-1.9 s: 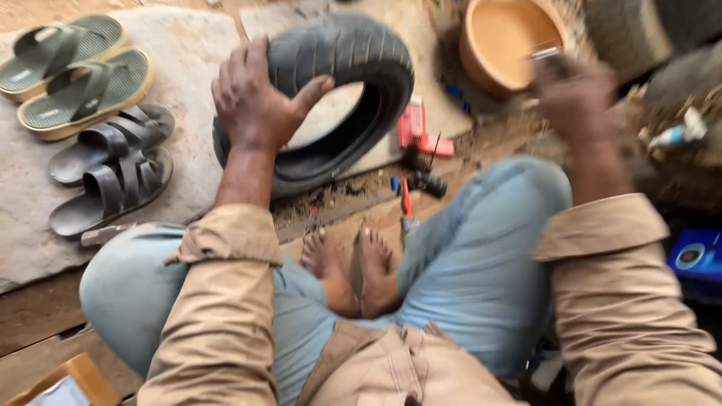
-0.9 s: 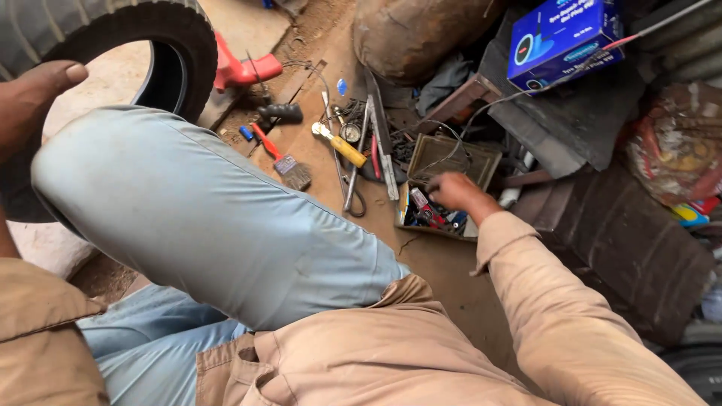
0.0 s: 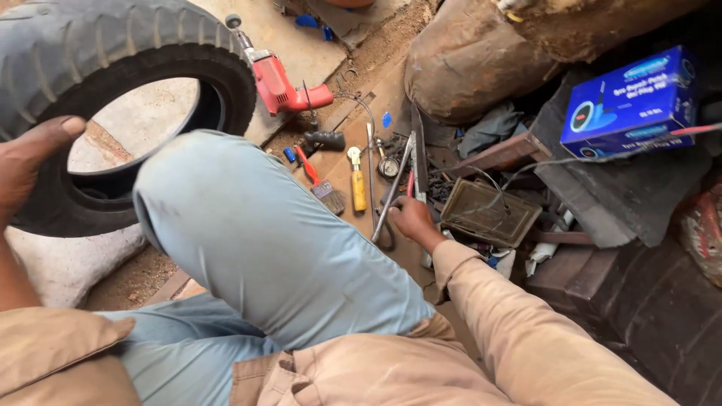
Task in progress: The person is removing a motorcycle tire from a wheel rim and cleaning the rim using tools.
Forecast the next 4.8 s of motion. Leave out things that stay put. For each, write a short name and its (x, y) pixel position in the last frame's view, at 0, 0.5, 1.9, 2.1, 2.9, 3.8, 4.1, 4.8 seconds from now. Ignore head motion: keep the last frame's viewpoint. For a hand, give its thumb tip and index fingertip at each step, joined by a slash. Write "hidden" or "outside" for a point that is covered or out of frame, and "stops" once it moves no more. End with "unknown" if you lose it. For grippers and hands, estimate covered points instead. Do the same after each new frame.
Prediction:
black motorcycle tire: (124, 113) hidden (97, 121) (88, 131) (28, 132) hidden hidden hidden
dark dirty rag: (395, 150) (395, 150) (395, 150) (395, 150) (395, 150) (395, 150) (397, 136) (403, 121)
right hand: (386, 208)/(389, 205) (319, 197)/(320, 194) outside outside (240, 17)/(241, 19) (377, 191)/(383, 192) (416, 147)/(422, 147) (430, 123)/(439, 135)

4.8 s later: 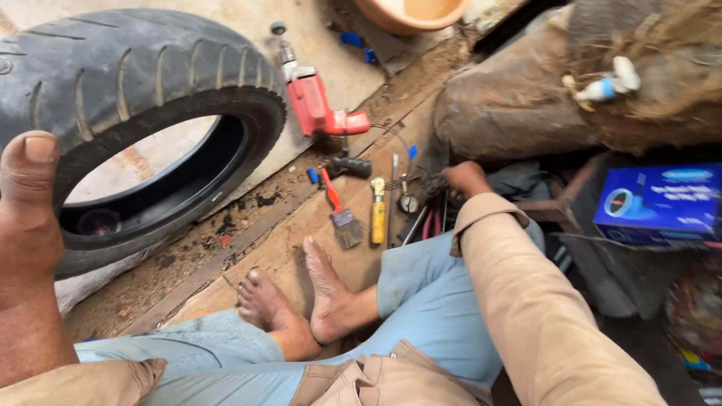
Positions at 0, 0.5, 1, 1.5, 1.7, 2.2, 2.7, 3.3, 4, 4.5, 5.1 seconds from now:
black motorcycle tire: hidden (135, 158) (114, 205) (117, 164) (110, 165) (113, 157) (112, 154) (103, 147) (150, 135) (168, 187) (117, 182)
dark dirty rag: (434, 183) (480, 204) (602, 95) (250, 272) (267, 152) (175, 90) (181, 193) (170, 99) (277, 130) (359, 123) (189, 127)
right hand: (445, 175)/(452, 187) (528, 182)/(527, 192) (646, 176)/(655, 170) (270, 227)/(260, 210) (269, 137)/(245, 126) (194, 64)/(182, 59) (206, 192)/(198, 184) (209, 97)/(211, 83) (294, 124)/(286, 130) (354, 113)/(355, 108) (212, 102)/(198, 96)

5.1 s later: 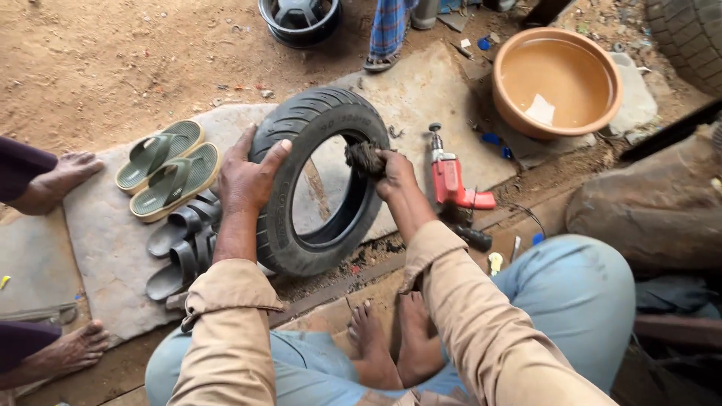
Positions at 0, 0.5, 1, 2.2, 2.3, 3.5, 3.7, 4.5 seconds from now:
black motorcycle tire: (319, 180) (319, 172) (319, 169) (342, 161) (343, 155) (362, 142) (365, 147) (381, 163)
dark dirty rag: (364, 159) (298, 236) (318, 142) (377, 289) (377, 289) (377, 289) hidden hidden
red electric drill: (449, 182) (449, 182) (449, 182) (449, 182) (438, 147) outside outside outside
left hand: (288, 146)/(249, 126) (292, 121)/(253, 104) (297, 125)/(258, 103) (361, 114)/(320, 85) (359, 114)/(321, 86) (442, 132)/(414, 84) (450, 146)/(427, 101) (416, 156)/(401, 102)
right hand: (378, 151)/(370, 146) (313, 239)/(299, 228) (338, 155)/(329, 149) (432, 231)/(434, 227) (461, 208)/(469, 203) (666, 261)/(693, 224) (712, 402)/outside outside

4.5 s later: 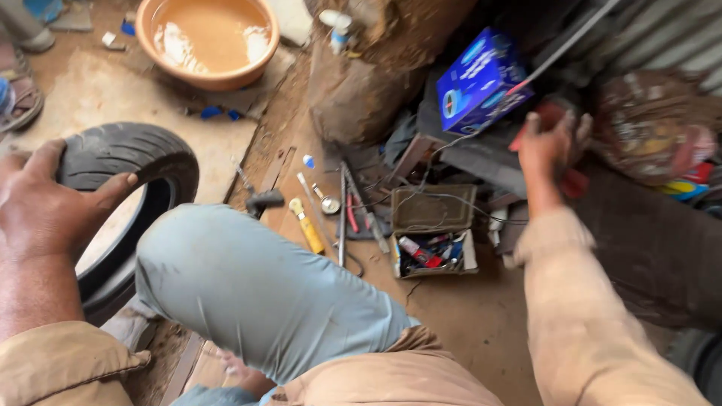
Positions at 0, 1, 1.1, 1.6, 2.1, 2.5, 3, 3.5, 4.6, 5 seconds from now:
black motorcycle tire: (107, 214) (105, 197) (101, 201) (135, 179) (159, 164) (161, 170) (160, 167) (119, 193) (97, 253) (102, 262)
red electric drill: (549, 147) hidden hidden (577, 139) (577, 139) (577, 139) (577, 139) (577, 139) hidden hidden
black T-handle tool: (264, 201) (279, 188) (284, 179) (457, 303) (482, 308) (501, 312) (501, 312) hidden hidden hidden
small metal toolbox with hinged lid: (433, 231) (433, 231) (433, 231) (433, 231) (453, 226) (444, 226) (447, 252) (461, 245) (461, 245) hidden
yellow-handled roller tool: (307, 227) (307, 227) (307, 227) (307, 227) (307, 227) (307, 227) (307, 227) (317, 208) (418, 230) hidden
left hand: (133, 181)/(63, 145) (142, 174)/(75, 137) (144, 169)/(74, 130) unknown
right hand: (529, 119)/(554, 120) (297, 190)/(292, 176) (307, 194)/(302, 170) (470, 316)/(465, 294) (461, 223)/(460, 219) (434, 191)/(443, 179) (432, 278)/(434, 275) (324, 231)/(336, 222) (354, 150)/(361, 132) (171, 198)/(139, 148)

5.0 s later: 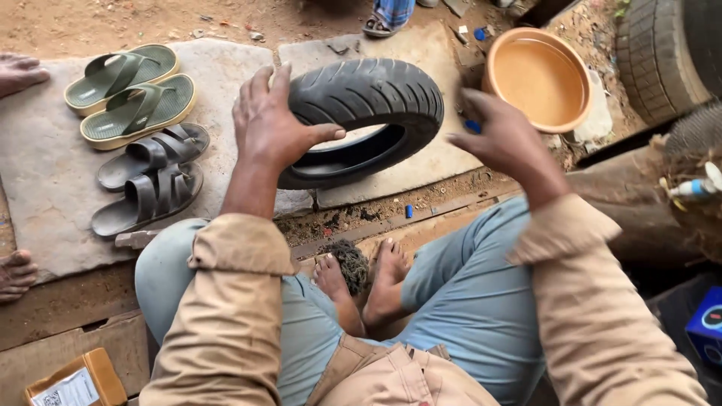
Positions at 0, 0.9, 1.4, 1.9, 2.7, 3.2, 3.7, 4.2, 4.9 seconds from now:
black motorcycle tire: (350, 124) (326, 105) (326, 99) (339, 139) (318, 127) stops
dark dirty rag: (347, 263) (349, 250) (274, 225) (288, 145) (343, 178) (320, 140) (222, 75) (216, 74) (221, 83)
left hand: (343, 138)/(283, 65) (338, 240)/(338, 238) (265, 219)/(251, 200) (271, 150)/(257, 144) (330, 183)/(325, 171) (306, 122)/(313, 129) (256, 91)/(228, 98) (264, 105)/(236, 108) (276, 120)/(246, 116)
right hand: (448, 140)/(467, 91) (378, 110)/(402, 34) (354, 96)/(388, 49) (389, 166)/(374, 177) (344, 163)/(326, 167) (311, 158)/(321, 123) (345, 39)/(350, 38) outside outside

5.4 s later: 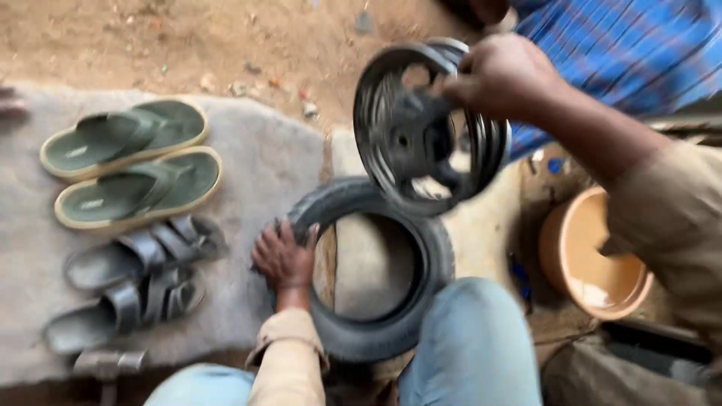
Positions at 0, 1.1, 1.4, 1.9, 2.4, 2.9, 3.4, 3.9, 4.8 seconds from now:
dark dirty rag: (280, 246) (332, 302) (400, 390) (455, 314) (418, 296) outside outside (572, 390) (514, 294)
black metal wheel rim: (431, 126) (418, 339) (428, 334) (385, 277) (371, 266) (437, 389) (467, 397) (451, 336) (458, 341)
left hand: (320, 226)/(287, 220) (332, 287)/(305, 278) (377, 366)/(403, 368) (356, 274)/(365, 266) (358, 267)/(369, 268) (426, 322)/(416, 308) (448, 374)/(404, 358) (427, 342)/(420, 314) (412, 349)/(401, 311)
right hand: (446, 89)/(469, 94) (386, 317)/(397, 294) (409, 382)/(404, 350) (457, 315)/(468, 293) (400, 305)/(423, 280) outside/(474, 391) outside (556, 398)/(570, 375) (514, 299)/(520, 293)

